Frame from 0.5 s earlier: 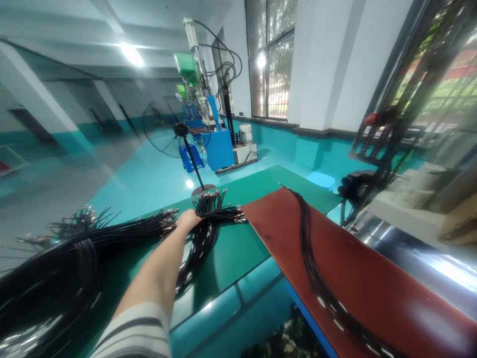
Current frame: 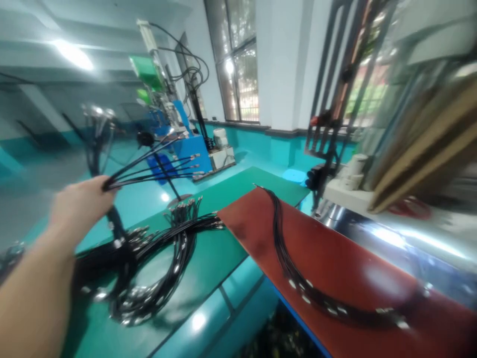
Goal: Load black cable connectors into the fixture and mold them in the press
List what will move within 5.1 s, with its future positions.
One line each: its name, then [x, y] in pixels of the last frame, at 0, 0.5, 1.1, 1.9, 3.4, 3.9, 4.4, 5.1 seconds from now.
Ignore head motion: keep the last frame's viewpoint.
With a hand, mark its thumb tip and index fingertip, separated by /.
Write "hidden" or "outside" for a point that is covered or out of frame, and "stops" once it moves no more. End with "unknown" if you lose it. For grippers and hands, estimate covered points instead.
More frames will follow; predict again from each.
black cable bundle with connectors: [116, 221] [292, 259] [336, 262] [339, 275] [341, 274] [343, 272] [341, 272] [337, 269]
left hand: [119, 189]/[115, 193] [351, 342]/[353, 347] outside outside outside outside outside outside

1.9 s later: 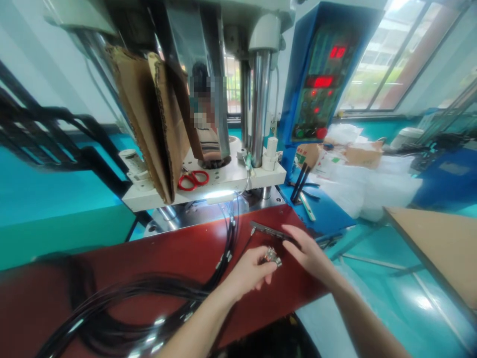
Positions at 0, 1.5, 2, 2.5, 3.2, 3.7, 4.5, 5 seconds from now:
metal fixture bar: [277, 234] [278, 239] [285, 239] [283, 239] [279, 242] [281, 239] [275, 241] [280, 239]
left hand: [277, 266]/[274, 268] [279, 261]/[277, 263] [281, 262]/[277, 263] [285, 262]/[281, 266] [282, 261]/[280, 266] [274, 246]/[272, 255] [274, 248]/[272, 248] [278, 251]/[275, 254]
right hand: [288, 242]/[280, 232] [288, 254]/[282, 242] [295, 257]/[288, 244] [293, 257]/[288, 244] [287, 257]/[283, 243] [290, 255]/[284, 243] [284, 256]/[278, 243] [291, 258]/[285, 245]

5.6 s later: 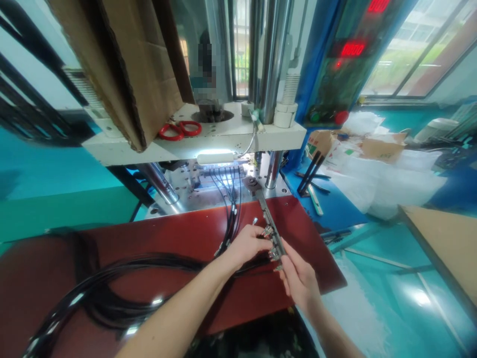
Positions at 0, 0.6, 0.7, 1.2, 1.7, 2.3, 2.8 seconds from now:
black cable bundle with connectors: [157, 261] [150, 263] [150, 263] [142, 265] [139, 265] stops
left hand: [276, 245]/[274, 247] [275, 232]/[265, 238] [275, 230]/[266, 237] [268, 224]/[260, 226] [270, 223]/[262, 227] [260, 215]/[256, 221] [259, 219]/[256, 222]

